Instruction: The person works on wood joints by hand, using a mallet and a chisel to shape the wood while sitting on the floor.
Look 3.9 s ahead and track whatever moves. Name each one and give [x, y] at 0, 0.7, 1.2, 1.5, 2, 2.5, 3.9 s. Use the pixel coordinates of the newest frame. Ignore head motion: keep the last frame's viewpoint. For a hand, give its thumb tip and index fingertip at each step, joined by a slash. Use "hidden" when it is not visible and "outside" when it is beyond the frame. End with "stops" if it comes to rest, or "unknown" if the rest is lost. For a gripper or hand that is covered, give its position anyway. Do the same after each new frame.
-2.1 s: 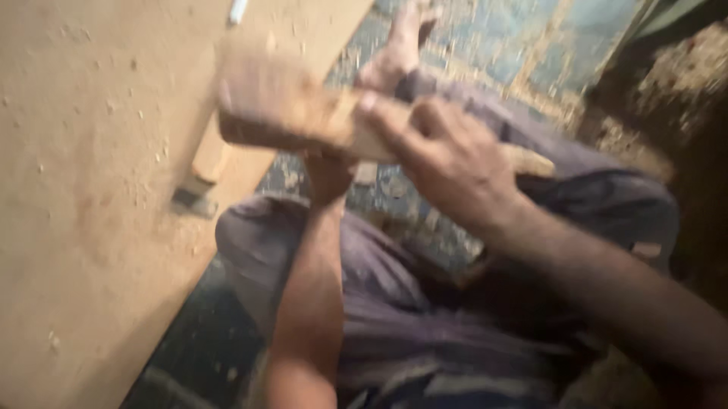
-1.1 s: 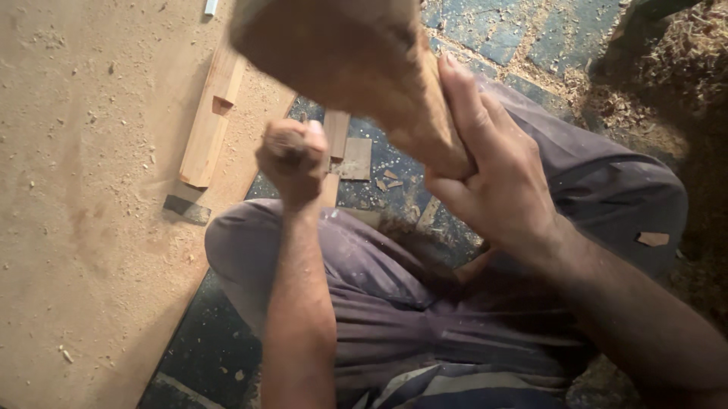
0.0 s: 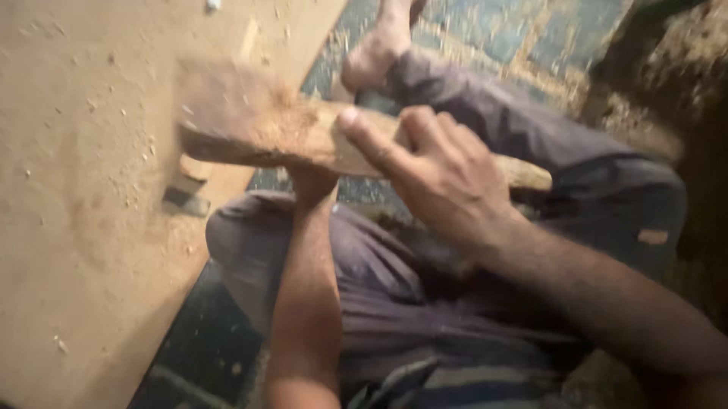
wooden mallet: [330, 139] [446, 213] [464, 273] stops
wood-handled chisel: hidden [296, 153] [388, 163] [426, 153] [451, 149] [448, 151] [401, 157]
left hand: [346, 114]/[306, 87] [272, 126]/[275, 137] [382, 124]/[385, 137] [342, 161]/[301, 139] [337, 178]/[307, 148] [338, 156]/[300, 140] [326, 156]/[324, 153]
right hand: [388, 153]/[345, 122] [437, 240]/[448, 172] [401, 214]/[402, 175] [428, 197]/[420, 187] [451, 187]/[441, 168] [451, 187]/[447, 169] [410, 212]/[401, 202]

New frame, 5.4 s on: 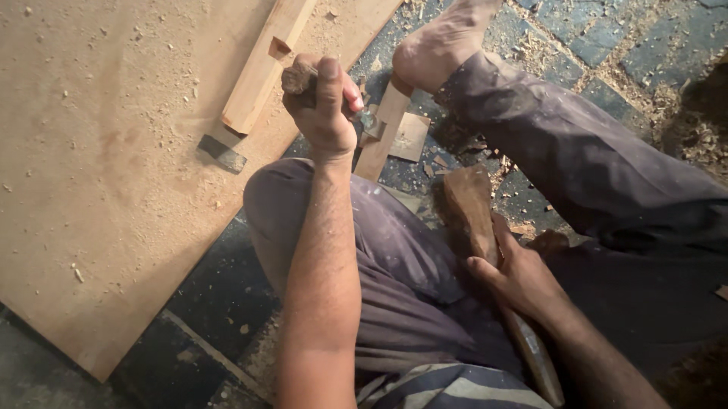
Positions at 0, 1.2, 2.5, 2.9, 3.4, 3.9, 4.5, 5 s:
wooden mallet: [498, 270] [531, 165] [473, 103] [455, 117] [489, 111] [454, 100] [445, 124] [439, 123]
wood-handled chisel: [328, 95] [336, 102] [362, 98] [357, 94] [351, 90] hidden hidden hidden
left hand: [328, 62]/[332, 76] [349, 69]/[346, 86] [395, 89]/[386, 89] [401, 83]/[391, 64] [388, 86]/[377, 67] [388, 93]/[386, 96] [402, 86]/[388, 71] [404, 83]/[383, 58]
right hand: [473, 261]/[498, 211] [521, 232]/[546, 147] [486, 148]/[495, 84] [500, 185]/[497, 125] [505, 187]/[523, 106] [485, 161]/[474, 98] [483, 161]/[455, 122] [482, 168]/[474, 131]

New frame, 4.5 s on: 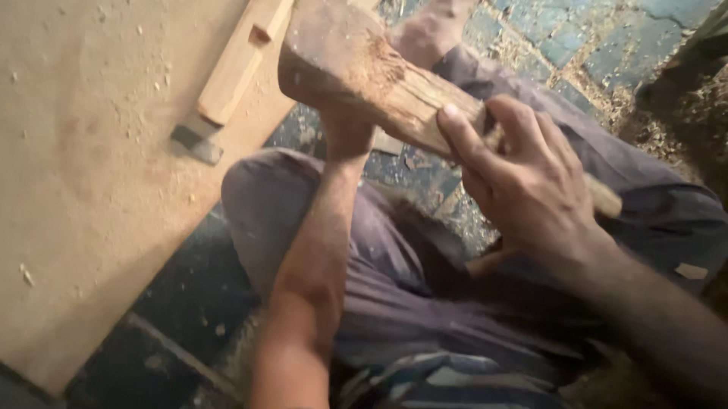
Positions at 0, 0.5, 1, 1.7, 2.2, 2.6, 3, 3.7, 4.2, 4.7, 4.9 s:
wooden mallet: [427, 114] [421, 113] [429, 117] [449, 137] [468, 262] [468, 256] stops
wood-handled chisel: hidden hidden hidden hidden [448, 174] [519, 184] [572, 170] [546, 49] stops
notched wooden bar: [368, 124] [368, 124] [368, 124] [368, 124] [368, 124] [362, 111] [382, 80] [474, 109] [473, 99] [471, 71] [462, 75]
notched wooden bar: [253, 39] [253, 39] [253, 39] [253, 39] [253, 39] [253, 39] [253, 39] [253, 39] [296, 24] [441, 129] [441, 130]
left hand: [383, 78]/[369, 63] [385, 76]/[364, 51] [389, 80]/[361, 53] [407, 72]/[385, 58] [444, 106]/[434, 111] [365, 137]/[336, 127] [380, 102]/[349, 79] [349, 71]/[307, 43] [308, 55]/[270, 44] [419, 171]/[412, 143] [418, 170]/[416, 145]
right hand: [464, 148]/[439, 108] [463, 155]/[457, 116] [468, 166]/[464, 123] [450, 202]/[472, 138] [439, 249]/[475, 185] [460, 159]/[450, 140] [463, 128]/[480, 95] [478, 152]/[462, 131] [475, 157]/[466, 113] [491, 154]/[514, 114] [491, 151]/[510, 114]

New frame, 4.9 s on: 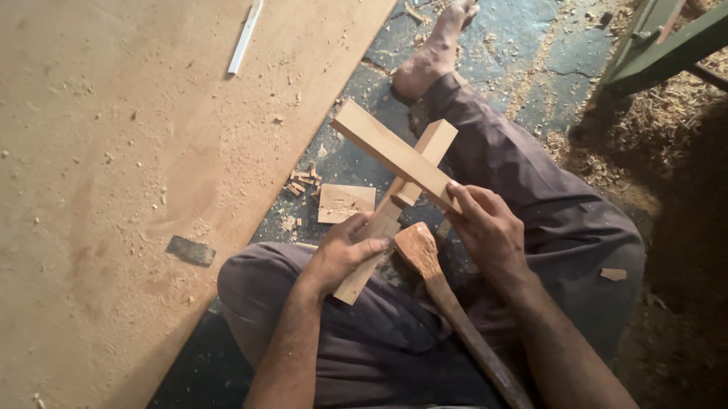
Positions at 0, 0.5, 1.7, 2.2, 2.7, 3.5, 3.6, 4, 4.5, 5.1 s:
notched wooden bar: [403, 161] [396, 161] [391, 153] [447, 169] [498, 168] [400, 153] [397, 147] [394, 155] [377, 178] [407, 180]
notched wooden bar: [397, 207] [392, 208] [389, 206] [395, 214] [385, 201] [392, 206] [391, 206] [382, 198] [384, 210] [383, 215]
left hand: [386, 242]/[384, 219] [385, 243]/[374, 219] [381, 238]/[378, 217] [379, 256]/[384, 217] [374, 237]/[374, 206] [382, 241]/[384, 220] [381, 240]/[385, 217] [371, 233]/[382, 221] [380, 239]/[384, 219] [377, 245]/[378, 222]
right hand: [448, 214]/[453, 183] [441, 215]/[443, 185] [445, 206]/[440, 172] [484, 222]/[474, 187] [543, 212]/[476, 200] [442, 203]/[451, 170] [441, 200]/[450, 170] [448, 206]/[448, 175] [429, 229]/[432, 194] [451, 237]/[453, 195]

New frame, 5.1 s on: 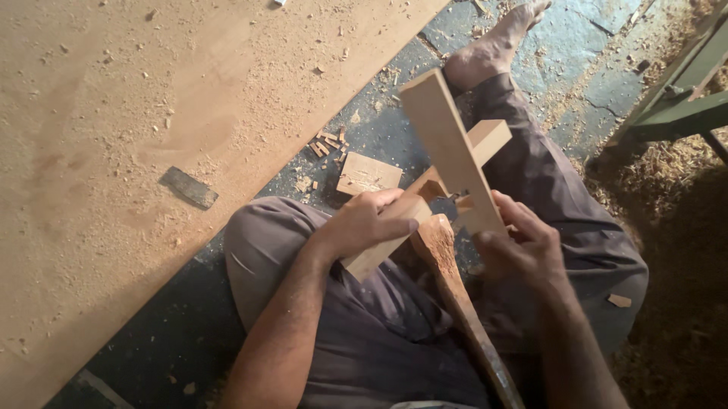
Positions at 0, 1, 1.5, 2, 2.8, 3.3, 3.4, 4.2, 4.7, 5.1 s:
notched wooden bar: [457, 168] [418, 166] [411, 165] [390, 204] [381, 214] [387, 213] [387, 214] [409, 200] [411, 187] [465, 116]
notched wooden bar: [423, 198] [427, 193] [424, 191] [425, 196] [415, 211] [421, 219] [421, 219] [424, 226] [411, 210] [381, 153]
left hand: [412, 227]/[409, 204] [416, 218]/[416, 203] [413, 226]/[405, 195] [416, 241]/[417, 212] [402, 247]/[406, 226] [415, 248]/[419, 219] [413, 244]/[414, 220] [425, 241]/[435, 216] [415, 223]/[408, 193] [390, 196]/[381, 143]
right hand: [485, 235]/[491, 194] [455, 227]/[466, 195] [450, 228]/[459, 198] [472, 235]/[465, 219] [455, 256]/[456, 217] [451, 277]/[456, 221] [450, 272]/[459, 221] [452, 264]/[451, 224] [465, 245]/[474, 202] [470, 168]/[470, 145]

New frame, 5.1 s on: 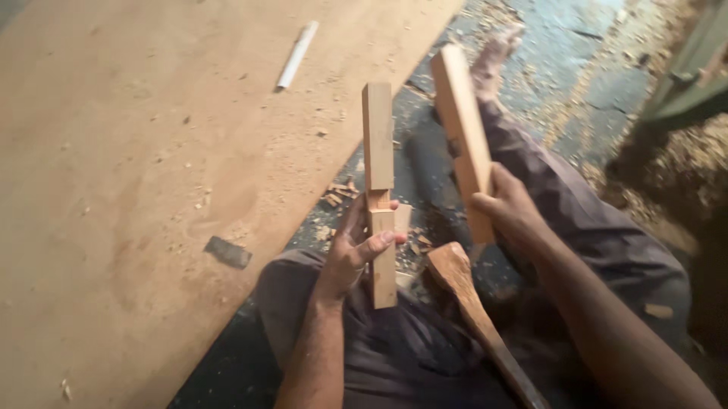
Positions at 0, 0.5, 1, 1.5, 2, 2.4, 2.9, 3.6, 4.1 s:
wooden mallet: [482, 327] [482, 327] [482, 327] [482, 327] [482, 327] [482, 327] [482, 327] [501, 356] [491, 346]
wood-handled chisel: [484, 209] [484, 209] [484, 209] [483, 210] [485, 209] [477, 198] [441, 198] [377, 216] [375, 193]
notched wooden bar: [464, 145] [319, 121] [325, 120] [325, 120] [325, 120] [325, 120] [325, 120] [325, 120] hidden
notched wooden bar: [380, 199] [355, 187] [358, 186] [395, 213] [378, 215] [381, 214] [384, 216] [392, 242] [392, 242]
left hand: [390, 237]/[380, 189] [369, 220]/[350, 171] [375, 207]/[348, 166] [398, 229]/[392, 215] [382, 244]/[360, 228] [378, 239]/[361, 229] [387, 239]/[365, 227] [386, 191]/[374, 189] [401, 186]/[391, 185]
right hand: [471, 196]/[468, 174] [311, 129]/[313, 129] [409, 199]/[412, 182] [477, 214]/[483, 209] [481, 220]/[485, 217] [471, 198]/[487, 187] [438, 220]/[444, 210] [453, 308]/[459, 257] [475, 361]/[487, 308]

